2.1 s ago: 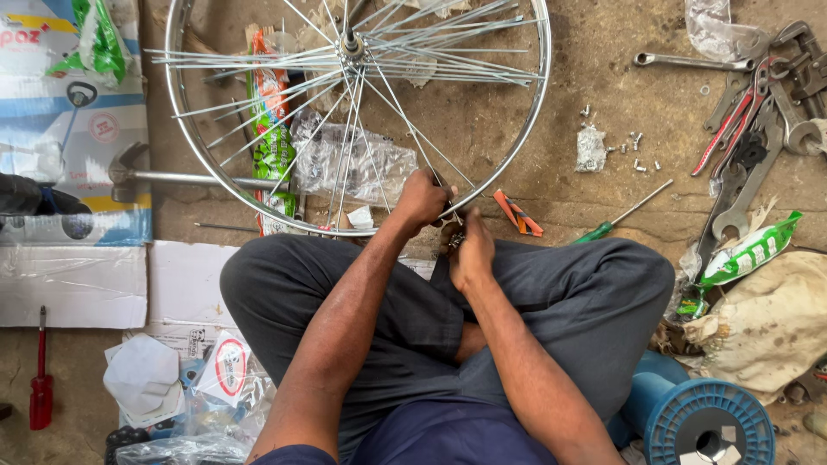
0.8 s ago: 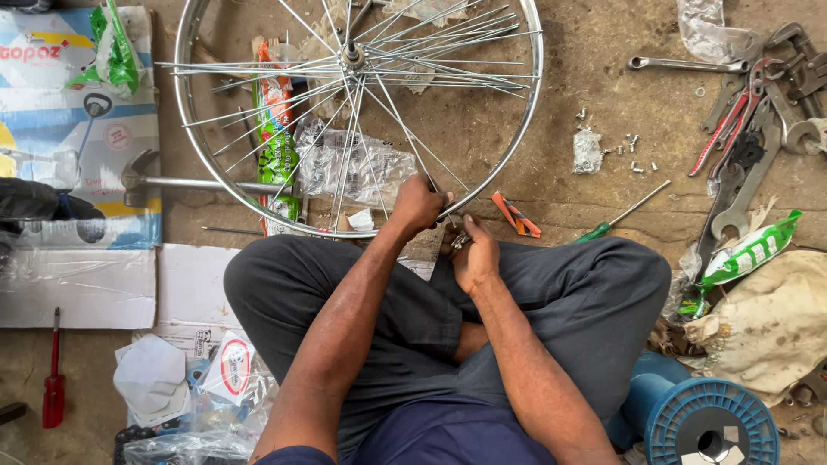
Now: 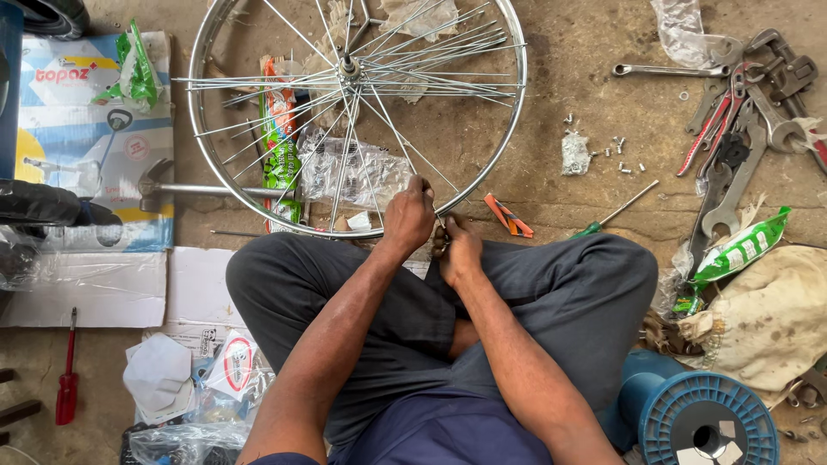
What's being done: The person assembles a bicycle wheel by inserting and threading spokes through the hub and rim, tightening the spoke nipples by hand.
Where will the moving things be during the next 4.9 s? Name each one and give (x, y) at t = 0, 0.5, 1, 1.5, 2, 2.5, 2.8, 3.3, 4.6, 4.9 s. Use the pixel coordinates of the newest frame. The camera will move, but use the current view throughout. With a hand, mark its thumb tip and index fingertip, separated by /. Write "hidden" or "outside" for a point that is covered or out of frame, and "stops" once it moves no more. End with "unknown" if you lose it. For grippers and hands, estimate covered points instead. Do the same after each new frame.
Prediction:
silver spoked bicycle wheel: (353, 74) (353, 77) (359, 75) (358, 68) (361, 66) (357, 64) (351, 56) (341, 68) (336, 72) (332, 70)
handful of small metal spoke nipples: (446, 238) (483, 232) (507, 221) (499, 219) (475, 223) (468, 227) (467, 224) (468, 225) hidden hidden
left hand: (429, 190)/(425, 189) (448, 233)/(434, 217) (401, 242)/(398, 242) (409, 237)/(408, 223) (412, 228)/(404, 201) (411, 193)/(409, 198) (405, 186)/(405, 188) (428, 183)/(415, 176) (435, 191)/(431, 205) (429, 180)/(427, 200)
right hand: (451, 216)/(444, 216) (484, 215)/(487, 209) (518, 203)/(514, 199) (505, 199)/(508, 195) (480, 202)/(480, 197) (469, 205)/(468, 201) (468, 207)/(469, 202) (471, 201)/(470, 200) (457, 201)/(456, 201) (449, 208)/(446, 205)

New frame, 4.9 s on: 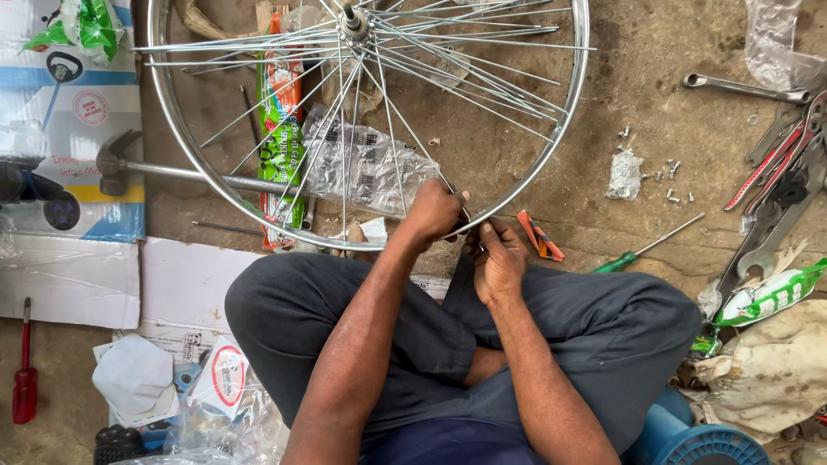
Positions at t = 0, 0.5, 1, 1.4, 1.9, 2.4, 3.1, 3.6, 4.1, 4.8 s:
silver spoked bicycle wheel: (359, 36) (365, 34) (373, 39) (374, 34) (370, 44) (373, 47) (376, 38) (371, 30) stops
left hand: (467, 192)/(461, 213) (464, 184)/(459, 204) (471, 188)/(465, 205) (471, 189)/(464, 208) (473, 194)/(450, 195) (531, 71)/(529, 76) (455, 187)/(438, 181) (465, 195)/(456, 210) stops
right hand: (485, 226)/(482, 222) (475, 227)/(474, 220) (486, 217)/(483, 215) (487, 219)/(485, 210) (490, 215)/(477, 214) (475, 219)/(466, 211) (470, 225)/(475, 207) (490, 213)/(475, 216) (490, 211)/(466, 216) (487, 215)/(477, 214)

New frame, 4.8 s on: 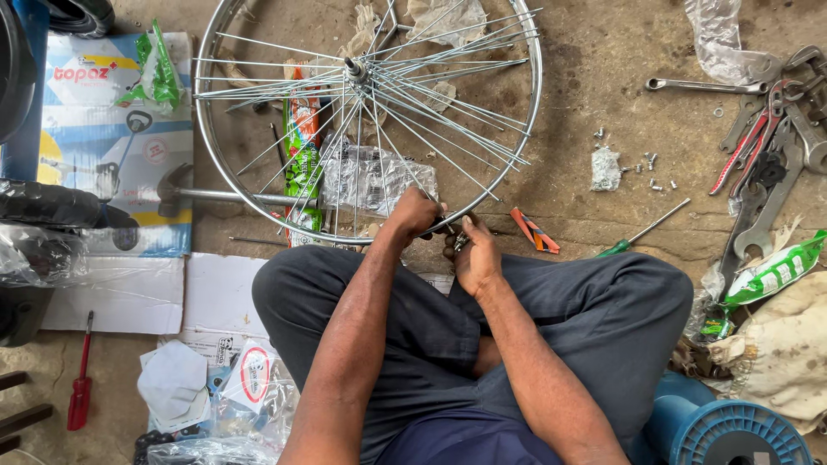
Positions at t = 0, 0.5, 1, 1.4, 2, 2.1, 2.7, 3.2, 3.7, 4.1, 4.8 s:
silver spoked bicycle wheel: (362, 76) (366, 87) (366, 94) (346, 80) (328, 78) (328, 77) (326, 76) (333, 84) (343, 89) (332, 80) (342, 80)
left hand: (447, 204)/(440, 218) (439, 201)/(440, 207) (390, 199)/(378, 192) (402, 146)/(397, 141) (380, 140)/(379, 133) (376, 138)/(377, 131) (374, 136)/(377, 133) (375, 140)/(379, 137) (411, 155)/(416, 156) (432, 203)/(429, 212) (433, 206)/(429, 204)
right hand: (468, 217)/(460, 217) (479, 229)/(472, 229) (433, 200)/(431, 182) (433, 101)/(432, 116) (376, 72)/(378, 65) (366, 67)/(371, 75) (355, 52)/(364, 62) (438, 53)/(438, 63) (440, 256)/(439, 249) (462, 244)/(460, 236) (445, 236)/(442, 229)

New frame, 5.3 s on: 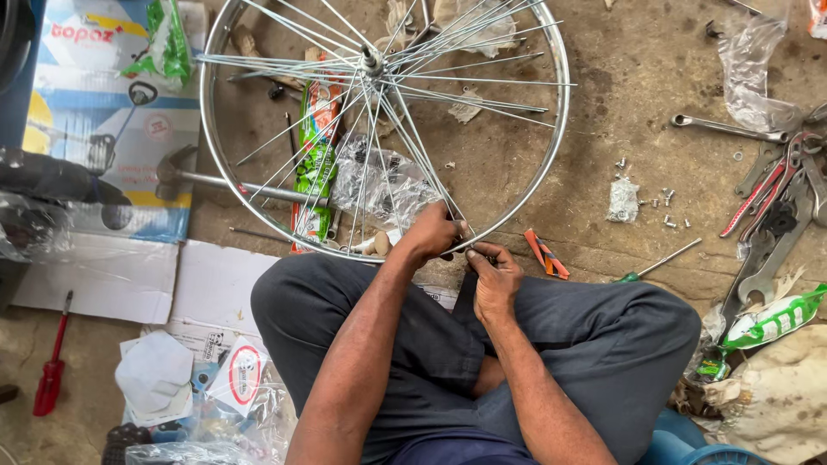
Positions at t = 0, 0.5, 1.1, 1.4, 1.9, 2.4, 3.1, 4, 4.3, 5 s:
silver spoked bicycle wheel: (379, 76) (377, 75) (377, 79) (379, 75) (382, 76) (376, 80) (388, 88) (393, 96) (384, 99) (388, 71)
left hand: (466, 221)/(458, 225) (465, 221)/(455, 223) (465, 219)/(454, 221) (449, 200)/(440, 201) (460, 222)/(457, 221) (468, 230)/(457, 230) (474, 230)/(461, 231) (475, 237)/(470, 233) (469, 223)/(463, 227) (454, 223)/(462, 221)
right hand: (471, 254)/(475, 247) (462, 247)/(469, 247) (462, 245)/(472, 246) (463, 241)/(475, 238) (465, 243)/(472, 239) (465, 245)/(469, 240) (604, 261)/(595, 255) (619, 285)/(609, 279) (694, 319)/(683, 308) (703, 320)/(689, 307)

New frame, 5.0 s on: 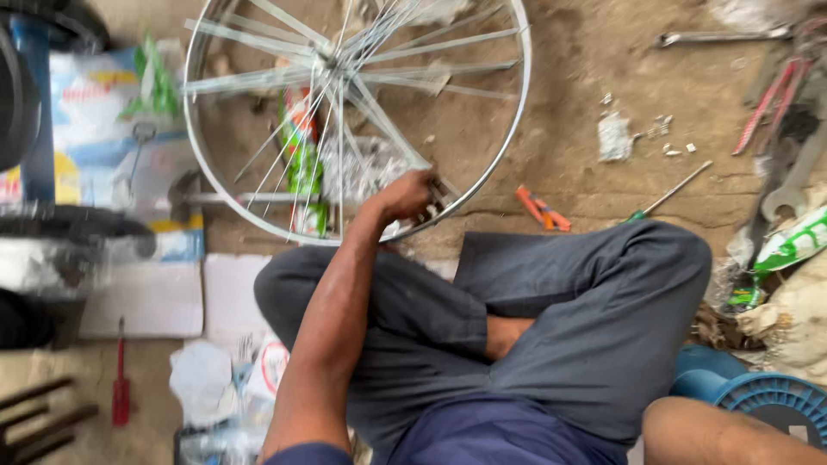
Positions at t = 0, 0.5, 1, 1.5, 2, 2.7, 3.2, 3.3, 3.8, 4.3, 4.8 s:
handful of small metal spoke nipples: hidden (519, 217) (518, 214) (517, 210) (516, 206) (478, 224) (479, 224) (478, 224) hidden hidden hidden
left hand: (433, 205)/(441, 202) (427, 211)/(419, 227) (431, 179)/(423, 183) (437, 210)/(436, 213) (455, 196)/(453, 200) (455, 190)/(446, 193) (450, 194)/(441, 198) (449, 194)/(441, 199) (444, 204)/(436, 197) (455, 198)/(449, 200) (457, 192)/(449, 200)
right hand: (676, 252)/(661, 242) (518, 215)/(517, 199) (512, 195)/(510, 189) (523, 197)/(522, 193) (520, 195)/(519, 187) (459, 218)/(467, 216) (457, 221)/(463, 218) (457, 222)/(464, 219) (457, 217)/(463, 211) (459, 212)/(464, 206) (461, 209)/(466, 202)

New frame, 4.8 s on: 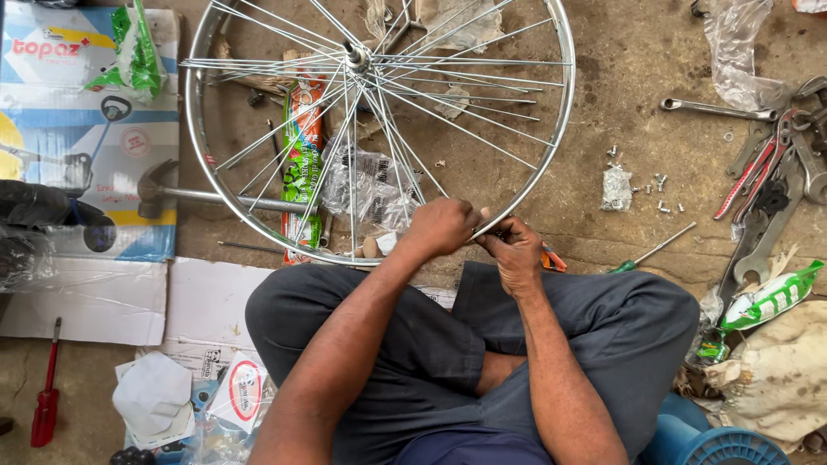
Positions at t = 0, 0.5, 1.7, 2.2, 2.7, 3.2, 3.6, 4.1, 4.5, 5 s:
silver spoked bicycle wheel: (368, 72) (368, 72) (369, 80) (373, 72) (466, 35) (461, 67) (454, 57) (449, 54) (446, 49) (454, 46)
left hand: (478, 218)/(465, 222) (461, 197)/(458, 202) (489, 222)/(467, 234) (473, 233)/(470, 236) (449, 225)/(450, 216) (437, 250)/(445, 235) (453, 249)/(446, 229) (447, 197)/(435, 192) (444, 201)/(437, 192) (449, 198)/(447, 193)
right hand: (480, 235)/(486, 228) (483, 234)/(487, 230) (553, 187)/(545, 195) (416, 86)/(420, 57) (484, 76)/(505, 73) (537, 183)/(552, 190) (536, 174)/(553, 174) (494, 184)/(505, 168) (431, 128)/(448, 129) (528, 145)/(546, 120)

